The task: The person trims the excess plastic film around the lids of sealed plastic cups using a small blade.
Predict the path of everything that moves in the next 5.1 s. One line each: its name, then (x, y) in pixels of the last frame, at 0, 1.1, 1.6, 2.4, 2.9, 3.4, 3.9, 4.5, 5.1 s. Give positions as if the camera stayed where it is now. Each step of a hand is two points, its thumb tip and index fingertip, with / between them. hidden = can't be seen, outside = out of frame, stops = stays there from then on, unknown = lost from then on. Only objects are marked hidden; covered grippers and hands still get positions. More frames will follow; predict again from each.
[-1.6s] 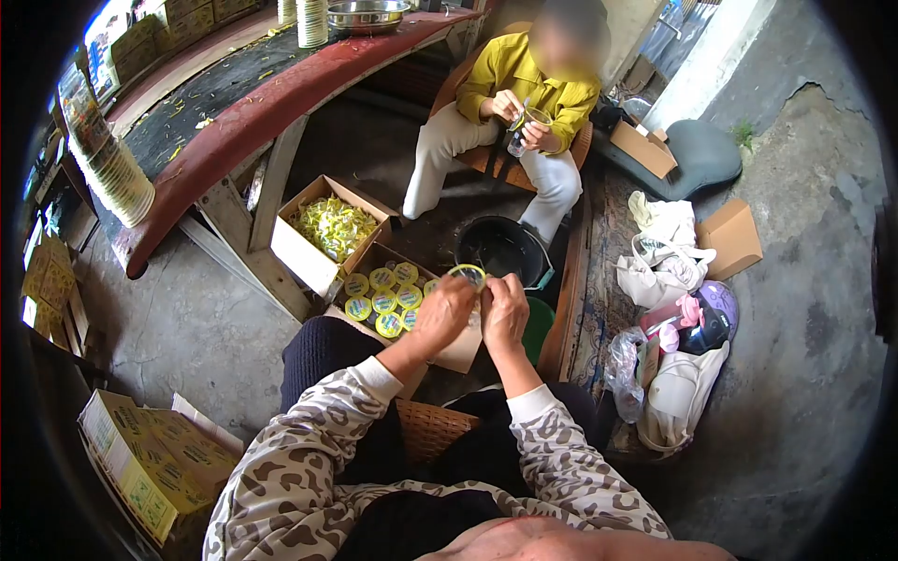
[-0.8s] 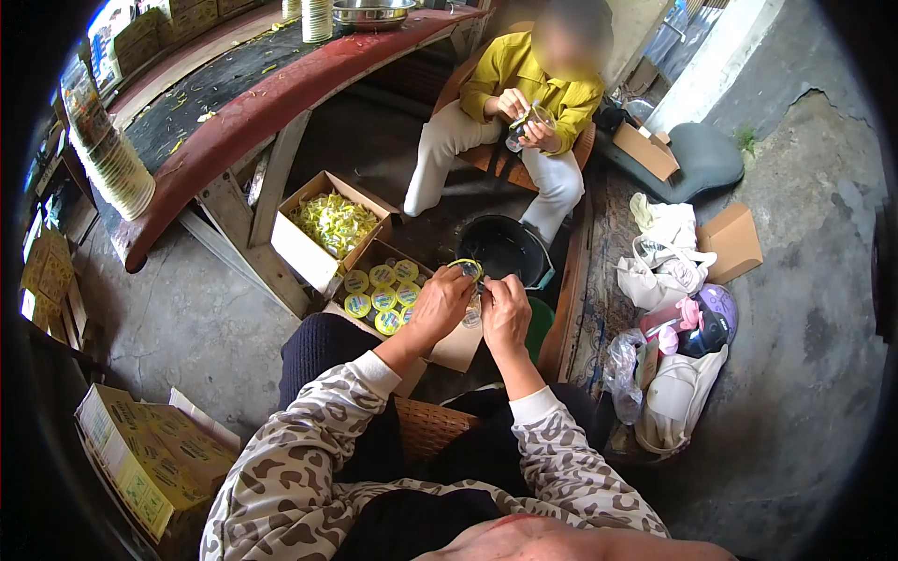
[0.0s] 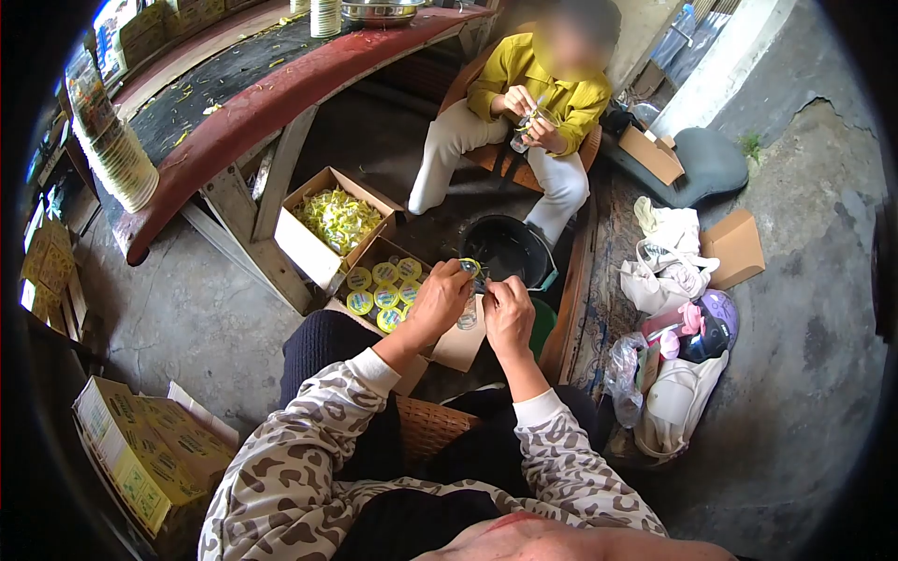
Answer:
small metal blade: (481, 282) (483, 281) (489, 271) (524, 260) (547, 256) (598, 252) (598, 257) (544, 253) (503, 262)
clear plastic cup with yellow rim: (469, 292) (470, 288) (462, 273) (489, 286) (491, 306) (523, 248) (535, 238) (500, 272) (479, 273)
left hand: (468, 283)/(466, 281) (470, 286)/(468, 282) (460, 286)/(470, 278) (480, 300)/(495, 293) (484, 300)/(491, 293) (518, 233)/(517, 234) (519, 235)/(521, 239) (485, 261)/(476, 260) (476, 277)/(482, 266)
right hand: (488, 291)/(489, 287) (488, 290)/(490, 286) (496, 286)/(499, 282) (531, 279)/(534, 277) (553, 276)/(557, 274) (596, 271)/(600, 269) (598, 270)/(604, 269) (545, 270)/(554, 267) (510, 282)/(514, 274)

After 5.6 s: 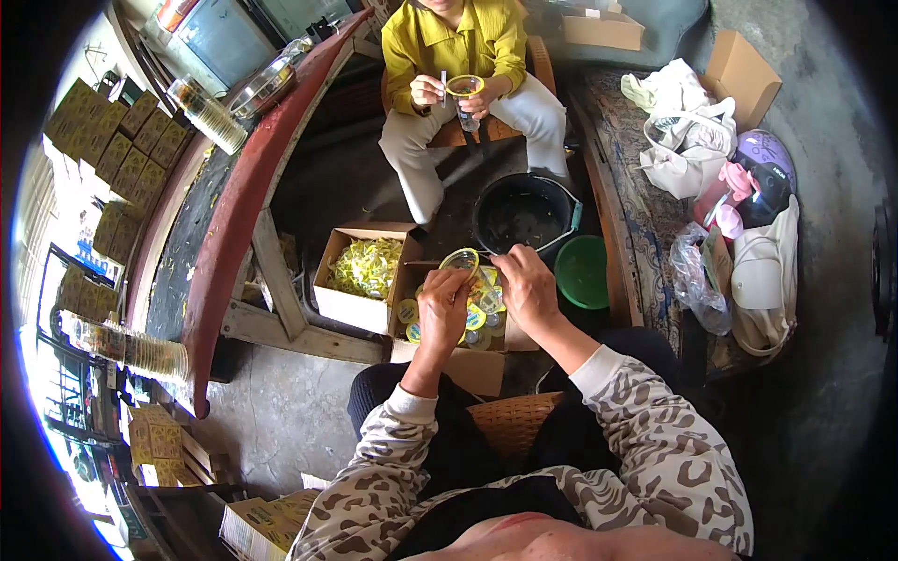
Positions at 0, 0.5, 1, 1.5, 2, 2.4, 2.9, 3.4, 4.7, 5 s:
small metal blade: (484, 254) (484, 255) (487, 254) (497, 236) (490, 256) (495, 247) (513, 231) (509, 238) (502, 246) (508, 238)
clear plastic cup with yellow rim: (469, 276) (479, 280) (479, 279) (472, 273) (467, 272) (471, 283) (242, 290) (71, 320) (90, 326) (87, 334)
left hand: (468, 283)/(469, 271) (471, 282)/(473, 273) (471, 281)/(474, 271) (471, 283)/(475, 271) (471, 286)/(474, 271) (477, 296)/(479, 280) (214, 327)/(202, 304) (57, 314)/(49, 328) (133, 330)/(120, 349) (112, 345)/(95, 369)
right hand: (506, 277)/(496, 259) (505, 277)/(500, 262) (506, 275)/(504, 269) (514, 252)/(514, 247) (506, 262)/(501, 258) (513, 262)/(515, 259) (529, 249)/(528, 239) (524, 254)/(524, 243) (520, 261)/(519, 252) (525, 256)/(525, 246)

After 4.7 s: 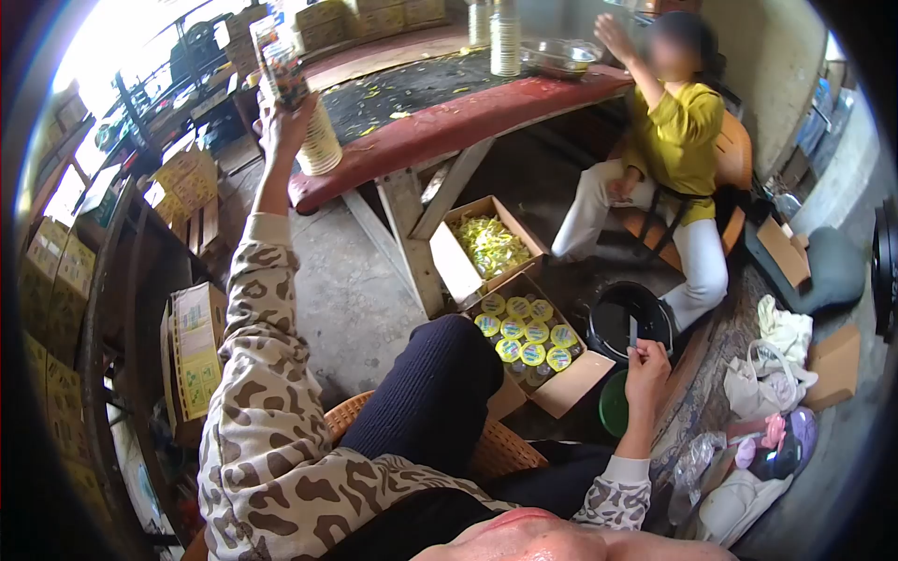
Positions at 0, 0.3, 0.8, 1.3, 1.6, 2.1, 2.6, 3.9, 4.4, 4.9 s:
small metal blade: (633, 331) (643, 330) (621, 346) (614, 350) (617, 351) (617, 347) (620, 345) (611, 347) stops
left hand: (316, 95)/(279, 94) (294, 82)/(250, 79) (555, 324)/(557, 306) (517, 375)/(517, 368) (519, 368)/(518, 362) (522, 368)/(522, 362) (538, 357)/(541, 353) (553, 375)/(565, 352) (555, 370)/(569, 344) (560, 378)/(563, 345)
right hand: (633, 351)/(638, 344) (640, 351)/(647, 345) (623, 366)/(625, 359) (620, 364)/(620, 360) (622, 363)/(622, 360) (625, 360)/(623, 357) (623, 360)/(624, 356) (616, 361)/(618, 355) stops

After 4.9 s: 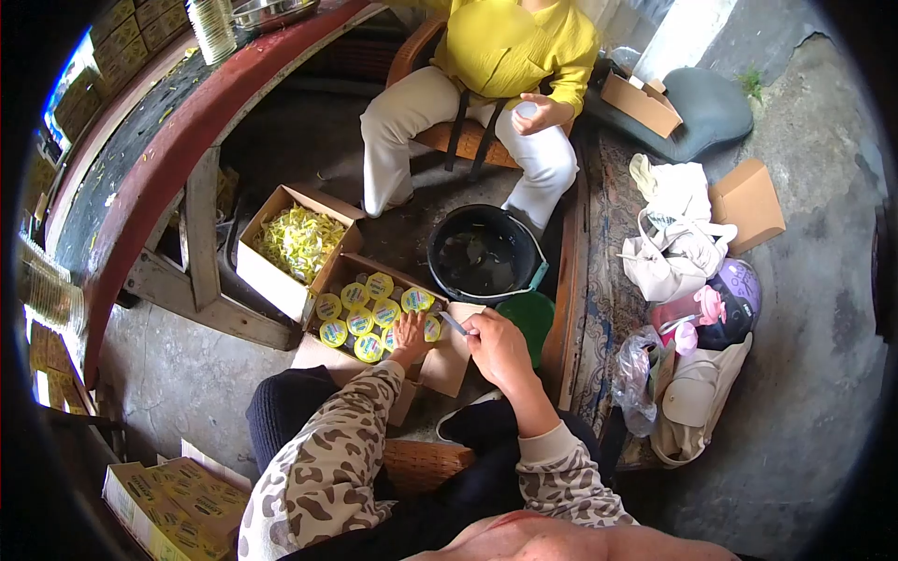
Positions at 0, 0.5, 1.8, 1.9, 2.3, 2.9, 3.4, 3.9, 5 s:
small metal blade: (453, 324) (479, 306) (443, 350) (443, 358) (429, 356) (432, 354) (433, 348) (438, 342) (433, 366)
plastic cup with yellow printed film lid: (431, 328) (408, 301) (398, 336) (407, 341) (421, 349) (418, 351) (417, 350) (411, 347) (411, 362)
left hand: (438, 345)/(422, 311) (421, 308)/(393, 283) (432, 351)/(413, 295) (439, 358)/(422, 305) (442, 367)/(431, 311) (447, 366)/(431, 313) (443, 365)/(429, 311) (443, 362)/(425, 308) (433, 380)/(432, 323)
right hand: (467, 337)/(465, 330) (490, 321)/(490, 315) (464, 348)/(447, 335) (460, 352)/(443, 339) (454, 358)/(435, 347) (454, 358)/(435, 345) (462, 355)/(446, 342) (481, 349)/(464, 337) (463, 364)/(446, 359)

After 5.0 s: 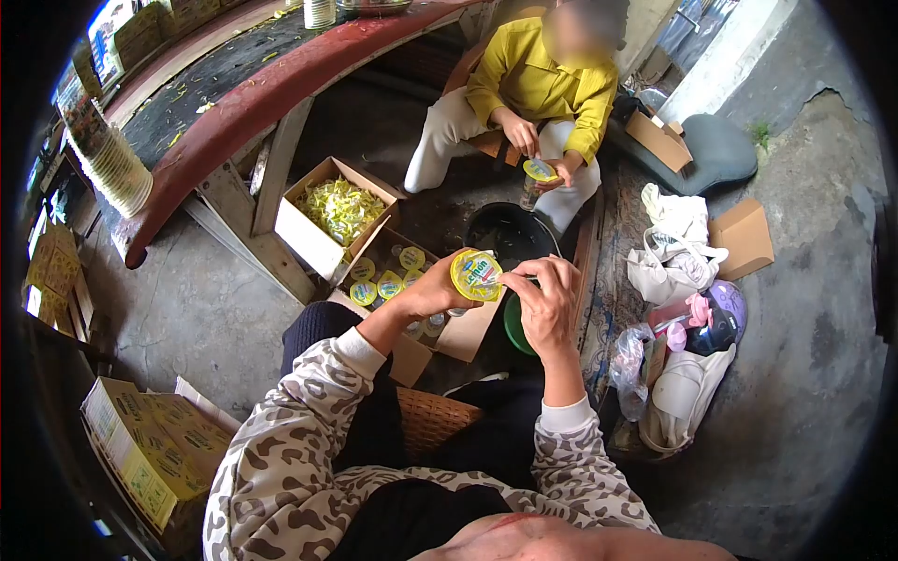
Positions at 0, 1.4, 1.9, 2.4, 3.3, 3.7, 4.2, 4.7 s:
small metal blade: (492, 283) (486, 289) (487, 290) (492, 288) (533, 258) (554, 247) (557, 249) (571, 253)
plastic cup with yellow printed film lid: (476, 278) (479, 289) (479, 291) (482, 290) (474, 280) (473, 272) (488, 252) (495, 248)
left hand: (482, 305)/(487, 261) (483, 320)/(493, 270) (479, 323)/(492, 271) (479, 322)/(495, 273) (476, 314)/(487, 263) (483, 299)/(485, 255) (499, 268)/(492, 239) (507, 253)/(486, 237)
right hand: (515, 285)/(505, 276) (501, 296)/(493, 288) (501, 296)/(492, 288) (512, 289)/(505, 281) (561, 266)/(553, 257) (569, 262)/(566, 255) (572, 264)/(572, 257) (582, 267)/(583, 259)

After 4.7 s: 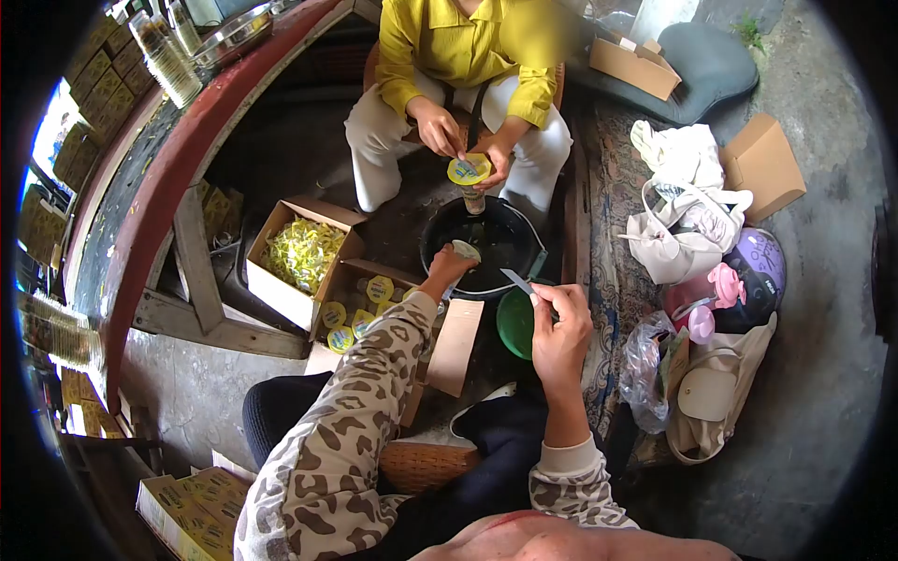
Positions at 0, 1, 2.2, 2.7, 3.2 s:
small metal blade: (518, 282) (513, 276) (514, 278) (482, 290) (451, 301)
plastic cup with yellow printed film lid: (462, 257) (456, 272) (441, 278) (390, 310) (366, 317)
left hand: (476, 261)/(451, 245) (457, 284)/(446, 264) (449, 289)/(437, 261) (407, 342)/(396, 292) (392, 344)/(374, 296)
right hand: (538, 296)/(536, 287) (531, 293)/(531, 284) (530, 293)/(530, 285) (500, 303)/(501, 295) (475, 315)/(472, 307)

